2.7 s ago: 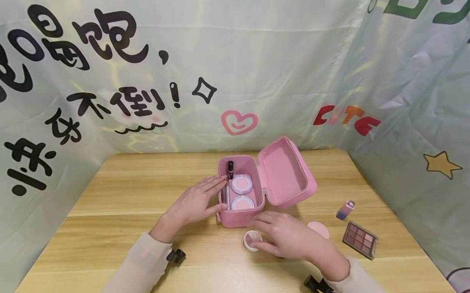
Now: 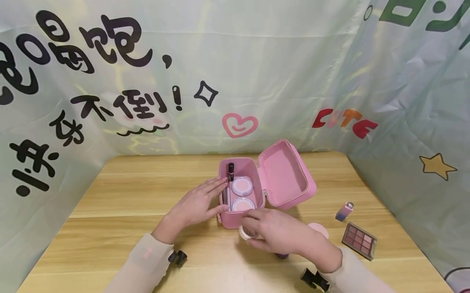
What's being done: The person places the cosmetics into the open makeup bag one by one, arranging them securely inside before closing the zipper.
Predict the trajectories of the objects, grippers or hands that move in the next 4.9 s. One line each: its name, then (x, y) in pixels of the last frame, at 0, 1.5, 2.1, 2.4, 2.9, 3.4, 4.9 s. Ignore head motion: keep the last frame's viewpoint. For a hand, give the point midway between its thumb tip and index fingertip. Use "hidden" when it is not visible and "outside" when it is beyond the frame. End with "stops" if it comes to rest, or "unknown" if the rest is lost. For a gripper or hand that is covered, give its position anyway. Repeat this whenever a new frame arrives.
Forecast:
small round white concealer pot: (248, 232) (234, 181) (235, 181) stops
right hand: (249, 236) (234, 182) (236, 180) (236, 179) (236, 178) (237, 180) (248, 212)

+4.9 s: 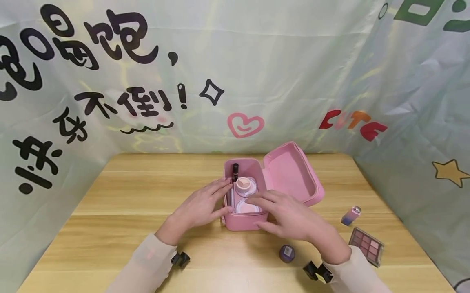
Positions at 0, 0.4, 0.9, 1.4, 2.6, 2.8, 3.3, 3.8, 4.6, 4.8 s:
small dark purple jar: (287, 253) (287, 253) (287, 253) (287, 253) (287, 251) (286, 250) (280, 244) (273, 233) (260, 203) (257, 198)
right hand: (254, 214) (259, 225) (272, 242) (277, 251) (286, 259) (285, 258) (279, 251) (272, 236) (260, 208) (257, 202)

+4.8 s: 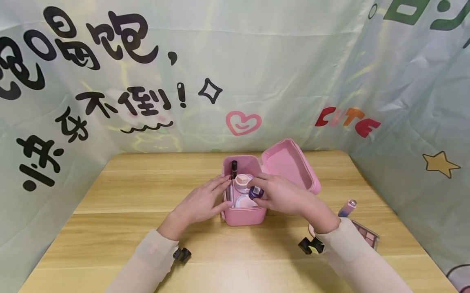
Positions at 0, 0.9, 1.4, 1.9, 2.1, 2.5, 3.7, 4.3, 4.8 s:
small dark purple jar: (256, 192) (245, 191) (243, 194) (244, 200) stops
right hand: (256, 196) (245, 193) (243, 196) (242, 191) (242, 190) (242, 190) (266, 201) (281, 211) (295, 220)

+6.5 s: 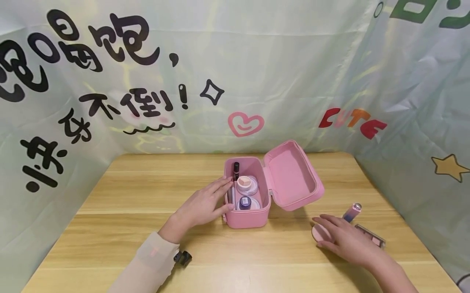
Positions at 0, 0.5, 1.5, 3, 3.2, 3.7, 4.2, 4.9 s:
round pink powder puff: (322, 234) (321, 234) (309, 232) (278, 220) (273, 216) (263, 207) (250, 194) (238, 185)
right hand: (319, 233) (319, 235) (307, 234) (277, 223) (273, 218) (263, 208) (250, 196) (241, 185)

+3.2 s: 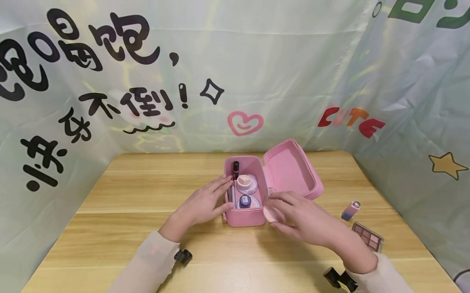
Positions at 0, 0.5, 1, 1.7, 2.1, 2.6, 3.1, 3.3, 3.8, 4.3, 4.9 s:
round pink powder puff: (273, 214) (263, 205) (250, 192) (239, 184) (237, 183) (235, 191) stops
right hand: (273, 216) (263, 206) (250, 194) (241, 184) (240, 182) (240, 184) (243, 184) (245, 184) (253, 187) (267, 191) (286, 200)

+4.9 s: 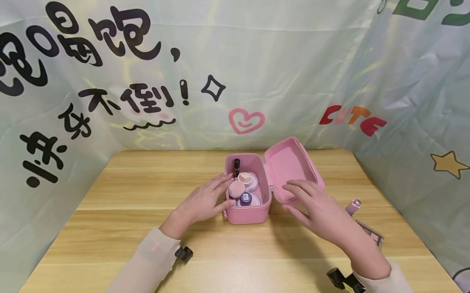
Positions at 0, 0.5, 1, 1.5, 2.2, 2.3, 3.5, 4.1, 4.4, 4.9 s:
pink and blue lip gloss tube: (352, 208) (352, 208) (352, 208) (352, 208) (352, 208) (352, 208) (343, 210) (328, 213) (319, 215) (301, 212)
right hand: (287, 198) (308, 205) (326, 202) (335, 198) (349, 201) (350, 203) (345, 210) (329, 217) (323, 218) (302, 218)

